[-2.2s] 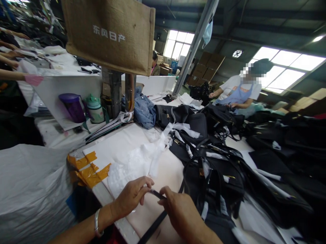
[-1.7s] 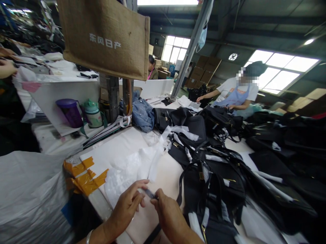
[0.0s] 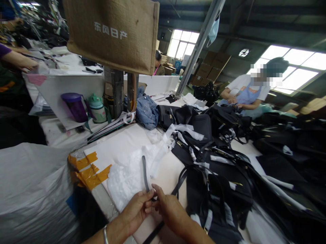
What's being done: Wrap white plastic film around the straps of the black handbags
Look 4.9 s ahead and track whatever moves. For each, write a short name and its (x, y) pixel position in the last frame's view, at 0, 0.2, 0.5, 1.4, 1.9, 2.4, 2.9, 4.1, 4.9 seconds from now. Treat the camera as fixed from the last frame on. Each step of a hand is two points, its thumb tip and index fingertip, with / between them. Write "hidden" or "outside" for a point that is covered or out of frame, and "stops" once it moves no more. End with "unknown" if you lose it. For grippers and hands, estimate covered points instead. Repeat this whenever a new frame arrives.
white plastic film sleeve: (145, 176) (144, 176) (144, 169) stops
white plastic film sleeve: hidden hidden hidden (157, 171) (163, 174) (156, 195) (158, 192) (155, 195) (147, 187)
left hand: (155, 192)/(155, 193) (154, 195)/(154, 197) (145, 189)/(150, 182) (153, 171)/(160, 164) (160, 173)/(163, 174) (154, 196)/(155, 193) (159, 193)/(158, 188) (155, 189)/(154, 191) (154, 184)/(153, 186)
right hand: (162, 209)/(153, 187) (161, 206)/(151, 192) (156, 197)/(153, 198) (160, 173)/(163, 176) (166, 175)/(168, 180) (158, 194)/(161, 198) (163, 186)/(167, 198) (164, 196)/(160, 195) (168, 200)/(168, 204)

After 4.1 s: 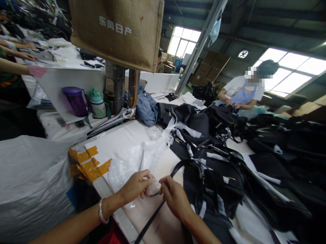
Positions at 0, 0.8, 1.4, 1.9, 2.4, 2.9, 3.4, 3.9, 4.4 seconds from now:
white plastic film sleeve: (154, 186) (147, 179) (155, 177) (159, 187) (159, 189) (155, 186) (161, 166) (153, 177) (154, 164)
left hand: (155, 180)/(153, 183) (153, 176)/(153, 178) (156, 177)/(155, 181) (158, 181)/(159, 173) (160, 185)/(160, 190) (157, 181)/(156, 185) (147, 169)/(151, 168) (148, 179)/(148, 181) (161, 175)/(163, 178)
right hand: (163, 187)/(159, 186) (167, 190)/(166, 193) (175, 188)/(175, 192) (174, 188)/(175, 193) (166, 197)/(159, 185) (171, 196)/(169, 197) (168, 179)/(167, 180) (159, 183)/(157, 184) (163, 183)/(163, 186)

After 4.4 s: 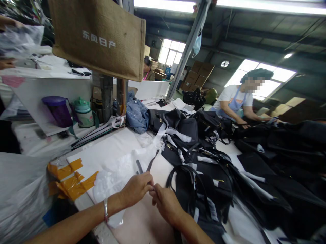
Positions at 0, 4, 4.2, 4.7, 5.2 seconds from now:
black handbag with straps: (201, 200) outside outside outside outside
wide translucent plastic sleeve: hidden (169, 232) (150, 230) outside outside
left hand: (151, 185)/(152, 188) (154, 170)/(161, 152) (159, 180)/(162, 167) outside outside
right hand: (153, 194)/(153, 197) outside (188, 238)/outside outside outside

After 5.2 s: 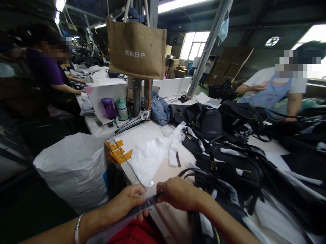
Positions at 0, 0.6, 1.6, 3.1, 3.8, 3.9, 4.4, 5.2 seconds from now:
black handbag with straps: (219, 213) (218, 214) (223, 221) (233, 232) (232, 235) (232, 237) (234, 239) (232, 242)
wide translucent plastic sleeve: (122, 220) (127, 192) (152, 186) (163, 185) (172, 182) (173, 182) (180, 181) (182, 183)
left hand: (149, 194)/(147, 200) (132, 187)/(127, 193) (159, 177)/(156, 182) (199, 171)/(197, 173) (207, 172)/(206, 173) (208, 172)/(207, 174) (209, 174)/(209, 178) (213, 181)/(212, 183)
right hand: (162, 200)/(161, 196) (162, 193)/(159, 188) (174, 185)/(173, 184) (205, 182)/(201, 179) (218, 186)/(213, 183) (218, 187)/(213, 184) (221, 189)/(217, 187) (215, 188)/(212, 185)

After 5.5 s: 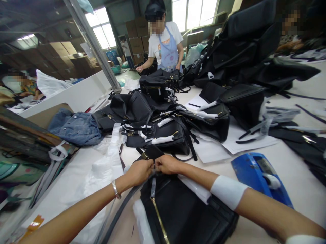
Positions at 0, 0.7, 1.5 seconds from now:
wide translucent plastic sleeve: (118, 211) (127, 211) (124, 210)
left hand: (151, 169)/(151, 170) (144, 169)/(148, 168) (139, 180)/(139, 177)
right hand: (158, 169)/(158, 169) (160, 169)/(157, 165) (153, 174)/(153, 173)

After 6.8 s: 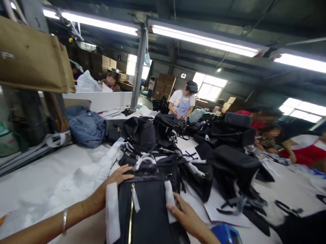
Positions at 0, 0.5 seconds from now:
black handbag with straps: (145, 213) outside
left hand: (127, 186)/(133, 179) (102, 234)/(113, 223)
right hand: (172, 203)/(170, 194) outside

